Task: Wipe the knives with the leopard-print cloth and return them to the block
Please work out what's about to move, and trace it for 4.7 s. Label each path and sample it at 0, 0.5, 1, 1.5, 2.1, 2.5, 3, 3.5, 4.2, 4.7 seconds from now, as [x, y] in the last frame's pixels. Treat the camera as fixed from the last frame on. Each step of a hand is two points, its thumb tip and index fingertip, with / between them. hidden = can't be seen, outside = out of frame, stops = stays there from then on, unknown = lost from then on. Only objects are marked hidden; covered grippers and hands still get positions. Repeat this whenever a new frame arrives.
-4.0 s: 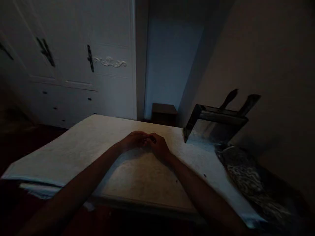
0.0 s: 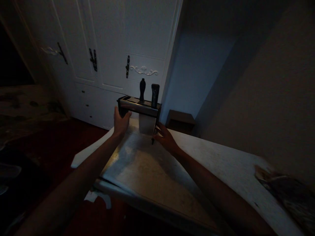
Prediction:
black and steel knife block: [139, 117] [158, 120] stops
black-handled cleaver: [150, 115] [155, 116] [155, 116] [155, 116] [155, 116] [155, 116] [155, 116] [147, 115] [149, 115] [151, 79]
leopard-print cloth: [288, 195] [288, 195] outside [258, 187] [211, 166] [208, 160] [207, 161] [207, 162] [208, 163] [209, 164]
left hand: [130, 113]/[120, 104] [189, 141]/[194, 139] [203, 160]/[208, 161] [199, 159]/[203, 160] [183, 140]/[188, 141] [177, 135]/[180, 136] [155, 100]/[154, 94] [157, 103]/[149, 96] [158, 100]/[152, 98] [163, 62]/[155, 59]
right hand: [153, 136]/[157, 121] [220, 166]/[217, 153] [286, 192]/[294, 180] [232, 164]/[241, 160] [186, 149]/[187, 142] [185, 152]/[186, 144] stops

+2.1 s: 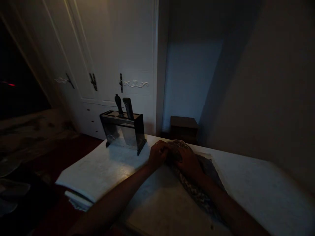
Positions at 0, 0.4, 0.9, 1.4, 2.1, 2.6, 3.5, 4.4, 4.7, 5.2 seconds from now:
black-handled cleaver: [129, 128] [129, 128] [129, 128] [128, 127] [129, 127] [118, 95] [161, 105] [177, 139] [178, 144] [183, 148]
leopard-print cloth: [194, 177] [194, 170] [194, 172] [194, 174] [195, 176] [197, 177] [199, 183] [198, 187] [195, 188] [195, 191]
left hand: [166, 149]/[170, 150] [157, 145]/[160, 145] [124, 114]/[123, 108] [134, 115]/[126, 109] [133, 113]/[128, 111] [125, 79]/[118, 78] [158, 83]/[152, 85] [166, 143]/[163, 141] [168, 148]/[165, 145] [169, 151]/[170, 149]
right hand: [174, 158]/[175, 150] [173, 161]/[175, 153] [172, 162]/[174, 154] [173, 163]/[175, 154] [172, 164]/[175, 154] [172, 163]/[174, 154] [191, 157]/[193, 153] [196, 148]/[190, 149] [195, 151]/[191, 153] [191, 151]/[191, 149]

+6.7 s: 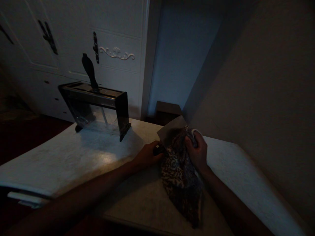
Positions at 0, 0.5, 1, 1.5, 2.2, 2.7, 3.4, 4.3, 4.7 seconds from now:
leopard-print cloth: [181, 176] [181, 182] [179, 182] [179, 183] [174, 187] [173, 187] [173, 188] [171, 185] [171, 185]
right hand: [186, 138]/[187, 135] [171, 151]/[167, 143] [172, 150]/[172, 143] [180, 142]/[187, 129] [170, 153]/[163, 146] [170, 151]/[165, 147] [171, 150]/[166, 142] [173, 150]/[170, 143] [179, 144]/[180, 137]

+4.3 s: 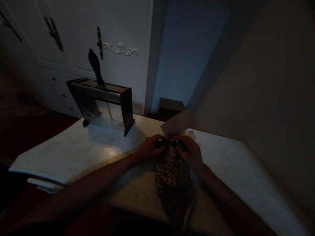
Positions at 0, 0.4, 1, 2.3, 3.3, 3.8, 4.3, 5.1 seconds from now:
black-handled cleaver: [174, 126] [175, 127] [177, 128] [174, 128] [173, 137] [176, 136] [176, 136] [174, 139]
leopard-print cloth: [173, 178] [174, 178] [174, 177] [177, 174] [183, 171] [189, 168] [189, 170] [186, 171]
left hand: [165, 148]/[165, 141] [166, 150]/[167, 142] [167, 150]/[167, 143] [166, 148]/[165, 140] [168, 153]/[171, 144] stops
right hand: [176, 145]/[173, 138] [182, 140]/[183, 133] [181, 140]/[181, 136] [191, 135]/[189, 132] [185, 134]/[184, 127] [196, 133]/[198, 124] [191, 134]/[193, 124] [185, 133]/[186, 121]

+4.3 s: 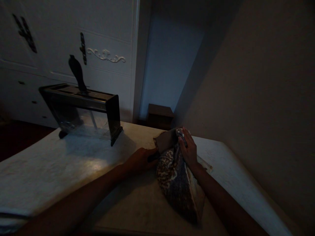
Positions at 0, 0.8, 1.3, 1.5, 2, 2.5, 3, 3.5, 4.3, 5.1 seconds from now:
black-handled cleaver: [165, 142] [163, 144] [165, 143] [165, 142] [164, 137] [161, 134] [162, 134] [163, 138] [164, 145] [167, 146]
leopard-print cloth: [180, 175] [176, 177] [178, 175] [179, 175] [180, 174] [176, 177] [171, 186] [178, 174] stops
left hand: [157, 161]/[161, 152] [157, 162]/[161, 152] [158, 161]/[162, 152] [158, 160]/[161, 152] [157, 156]/[158, 149] [156, 152]/[155, 146] [158, 152]/[156, 148] [158, 156]/[156, 151] [159, 163]/[161, 153] [158, 165]/[161, 153]
right hand: [179, 139]/[181, 129] [173, 138]/[174, 126] unknown

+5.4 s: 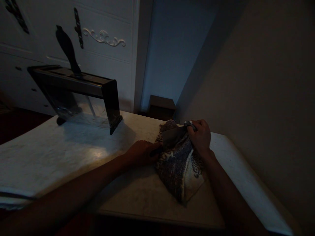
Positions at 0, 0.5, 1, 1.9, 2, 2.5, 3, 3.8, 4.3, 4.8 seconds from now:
black-handled cleaver: [169, 138] [171, 137] [175, 132] [168, 135] [165, 136] [173, 132] [167, 135] [172, 125] [167, 125] [169, 125]
leopard-print cloth: [179, 164] [185, 160] [181, 167] [181, 163] [180, 164] [180, 168] [180, 163] [175, 165] [174, 167] [174, 168]
left hand: [157, 156]/[162, 145] [158, 154]/[162, 144] [159, 154]/[162, 147] [159, 152]/[159, 146] [159, 152]/[157, 146] [157, 153]/[154, 147] [159, 152]/[157, 147] [162, 140]/[161, 144] [157, 132]/[154, 143] [160, 146]/[160, 144]
right hand: [190, 125]/[188, 122] [200, 125]/[201, 120] [166, 136]/[161, 130] [187, 130]/[187, 122] [176, 137]/[175, 129] [162, 139]/[166, 141] [191, 124]/[194, 126] [185, 125]/[182, 127] [174, 135]/[173, 131] [177, 133]/[182, 126]

